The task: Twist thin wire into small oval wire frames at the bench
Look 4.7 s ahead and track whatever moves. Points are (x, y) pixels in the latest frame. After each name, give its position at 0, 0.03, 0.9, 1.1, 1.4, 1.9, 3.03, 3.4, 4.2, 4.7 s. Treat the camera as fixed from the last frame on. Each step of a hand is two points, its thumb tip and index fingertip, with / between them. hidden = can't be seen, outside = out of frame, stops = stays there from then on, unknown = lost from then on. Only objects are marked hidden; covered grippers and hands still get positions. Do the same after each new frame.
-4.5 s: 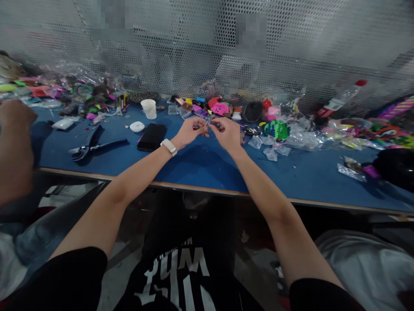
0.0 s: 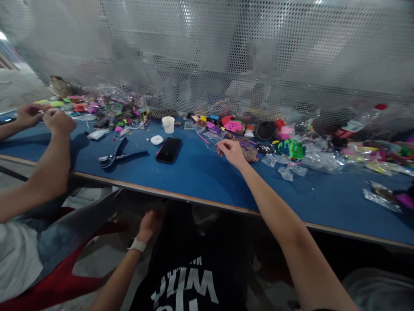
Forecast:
thin wire oval frame: (215, 146) (215, 147) (217, 139) (218, 140) (219, 139) stops
left hand: (165, 217)/(169, 218) (165, 217)/(169, 218) (214, 131)/(210, 128) (219, 137)/(215, 141) (221, 140)/(214, 144) (222, 140)/(216, 145) (225, 133)/(220, 139) (225, 134)/(222, 140) (218, 134)/(216, 141) (221, 139)/(217, 143)
right hand: (215, 143)/(216, 148) (215, 142)/(216, 148) (220, 135)/(219, 140) (224, 133)/(222, 137) (222, 135)/(222, 139) (220, 141)/(222, 141) (225, 130)/(226, 134) (224, 131)/(227, 135) (220, 136)/(225, 140) (217, 141)/(222, 141)

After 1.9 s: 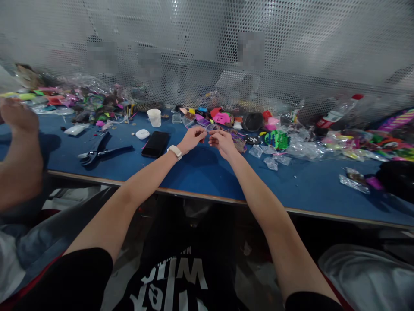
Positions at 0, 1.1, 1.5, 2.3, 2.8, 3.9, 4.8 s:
left hand: (210, 132)/(204, 138) (212, 125)/(207, 131) (212, 126)/(210, 132) (206, 127)/(204, 134) (208, 131)/(205, 136) (174, 227)/(177, 227) (219, 277)/(232, 276)
right hand: (208, 134)/(210, 134) (212, 122)/(213, 126) (211, 123)/(215, 127) (207, 128)/(212, 132) (204, 133)/(210, 134) stops

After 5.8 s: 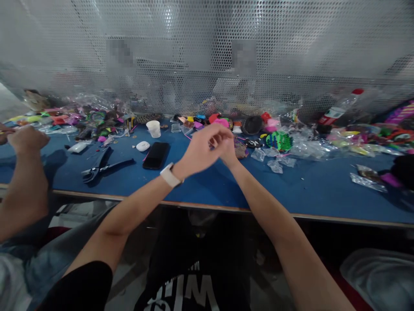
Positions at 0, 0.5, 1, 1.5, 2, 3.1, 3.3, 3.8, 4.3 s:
left hand: (226, 138)/(231, 140) (204, 139)/(207, 137) (202, 139)/(208, 136) (202, 140)/(207, 138) (203, 139)/(208, 139) (203, 147)/(204, 149) stops
right hand: (207, 136)/(210, 140) (205, 137)/(209, 140) (206, 136)/(208, 139) (202, 143)/(206, 139) (202, 142)/(205, 138) (205, 150)/(206, 145) stops

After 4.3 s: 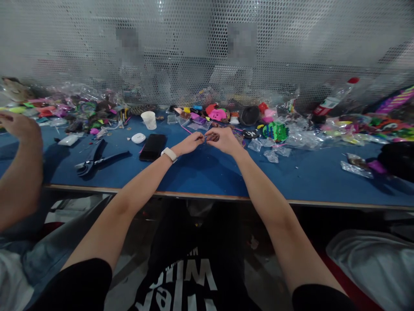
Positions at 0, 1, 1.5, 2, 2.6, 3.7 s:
left hand: (203, 140)/(203, 142) (203, 138)/(206, 134) (202, 132)/(204, 133) (201, 133)/(203, 132) (203, 134)/(207, 132) (201, 132)/(203, 132)

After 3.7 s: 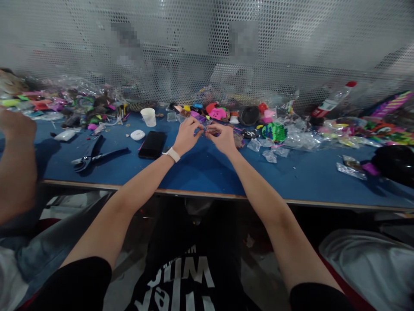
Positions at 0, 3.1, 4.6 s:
thin wire oval frame: (205, 130) (202, 140) (204, 136)
left hand: (201, 131)/(203, 131) (194, 135)/(197, 135) (200, 136)/(200, 134)

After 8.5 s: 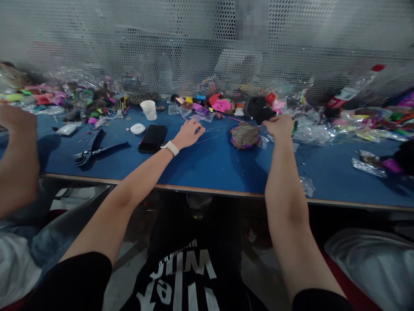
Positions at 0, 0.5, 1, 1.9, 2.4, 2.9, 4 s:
brown and purple clay slab: (245, 136) (251, 123) (260, 106) (226, 120) (226, 119) hidden hidden
left hand: (204, 128)/(201, 134) (204, 129)/(201, 134) (206, 131)/(204, 134) (203, 135)/(203, 134) (202, 136)/(203, 132) (204, 139)/(203, 135) (196, 132)/(196, 128)

